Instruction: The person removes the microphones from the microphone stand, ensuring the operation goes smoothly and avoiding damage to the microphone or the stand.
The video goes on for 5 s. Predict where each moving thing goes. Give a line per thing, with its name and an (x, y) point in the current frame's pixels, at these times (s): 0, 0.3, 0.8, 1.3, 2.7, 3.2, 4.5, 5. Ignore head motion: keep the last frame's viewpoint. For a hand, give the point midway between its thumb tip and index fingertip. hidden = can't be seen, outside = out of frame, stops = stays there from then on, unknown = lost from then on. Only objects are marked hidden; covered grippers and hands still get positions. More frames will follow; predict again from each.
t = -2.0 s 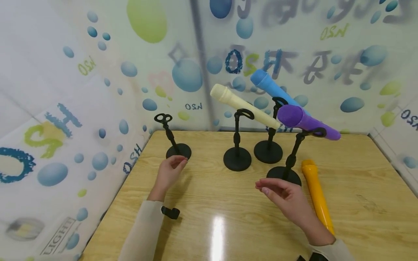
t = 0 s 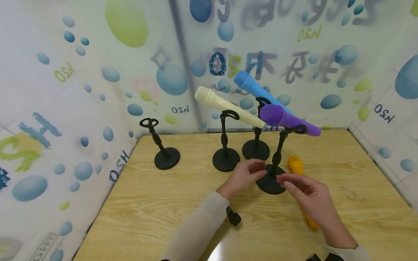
purple microphone: (289, 121) (289, 121) (288, 124) (282, 132) (256, 149) (253, 150) (250, 150) (249, 150)
black microphone stand: (276, 158) (276, 158) (276, 161) (271, 167) (249, 183) stops
left hand: (263, 167) (270, 168) (274, 170) (269, 176) (249, 193) stops
right hand: (280, 179) (285, 179) (288, 179) (294, 178) (263, 143) (248, 144) (239, 149) (237, 148)

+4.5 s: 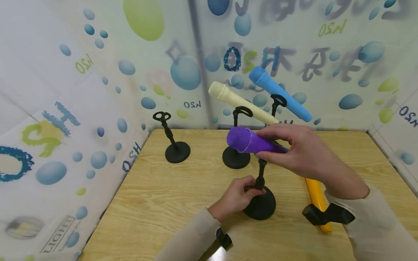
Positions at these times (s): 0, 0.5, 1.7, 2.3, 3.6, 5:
purple microphone: (266, 148) (266, 149) (249, 141) (243, 138) (226, 136) (246, 123)
right hand: (253, 147) (251, 146) (232, 139) (226, 136) (211, 134) (230, 120)

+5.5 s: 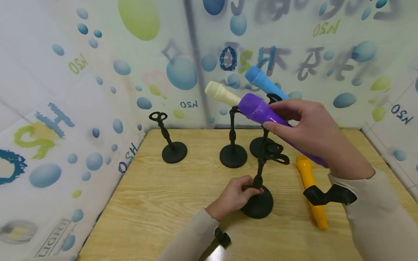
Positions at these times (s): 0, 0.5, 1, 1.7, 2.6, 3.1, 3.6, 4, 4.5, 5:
purple microphone: (279, 126) (302, 141) (318, 160) (330, 183) (330, 191) stops
right hand: (263, 117) (289, 128) (306, 141) (323, 161) (327, 170) (322, 172) (323, 173) (331, 176) (312, 167) (291, 171)

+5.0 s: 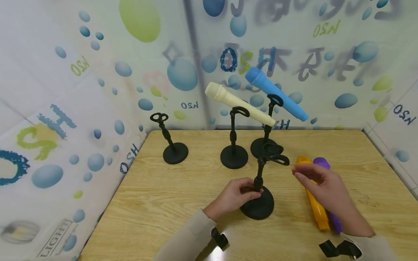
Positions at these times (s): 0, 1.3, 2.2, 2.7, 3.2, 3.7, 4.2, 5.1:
right hand: (292, 172) (256, 180) (253, 181) (253, 180) (254, 178) (257, 180) (257, 180) (262, 179)

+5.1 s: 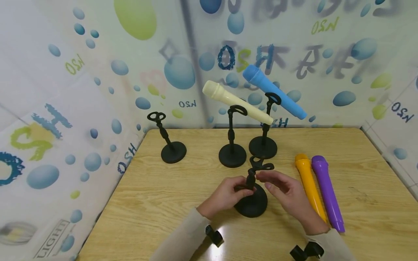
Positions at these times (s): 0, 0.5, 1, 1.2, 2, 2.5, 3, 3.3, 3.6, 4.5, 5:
black microphone stand: (251, 184) (241, 181) (231, 178) (225, 176) (204, 163) (199, 155) (197, 147) (195, 144) (194, 140) stops
left hand: (251, 190) (242, 188) (232, 185) (227, 183) (205, 169) (201, 161) (197, 154) (196, 152) (195, 147) (192, 145) (191, 150)
right hand: (260, 178) (258, 178) (253, 179) (252, 180) (251, 182) (250, 183) stops

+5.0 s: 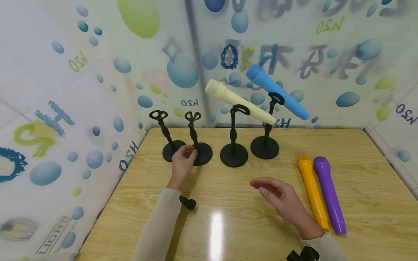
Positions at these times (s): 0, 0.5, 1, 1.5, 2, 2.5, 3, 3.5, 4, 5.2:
cream microphone: (240, 102) (240, 102) (240, 102) (240, 102) (240, 102) (242, 104) (244, 111) (248, 122) (250, 131) (260, 144)
black microphone stand: (234, 136) (234, 136) (234, 136) (234, 136) (234, 136) (236, 139) (239, 146) (241, 157) (243, 166) (250, 179)
left hand: (192, 149) (207, 153) (217, 151) (226, 146) (231, 144) (234, 148) (237, 155) (240, 166) (242, 174) (248, 186)

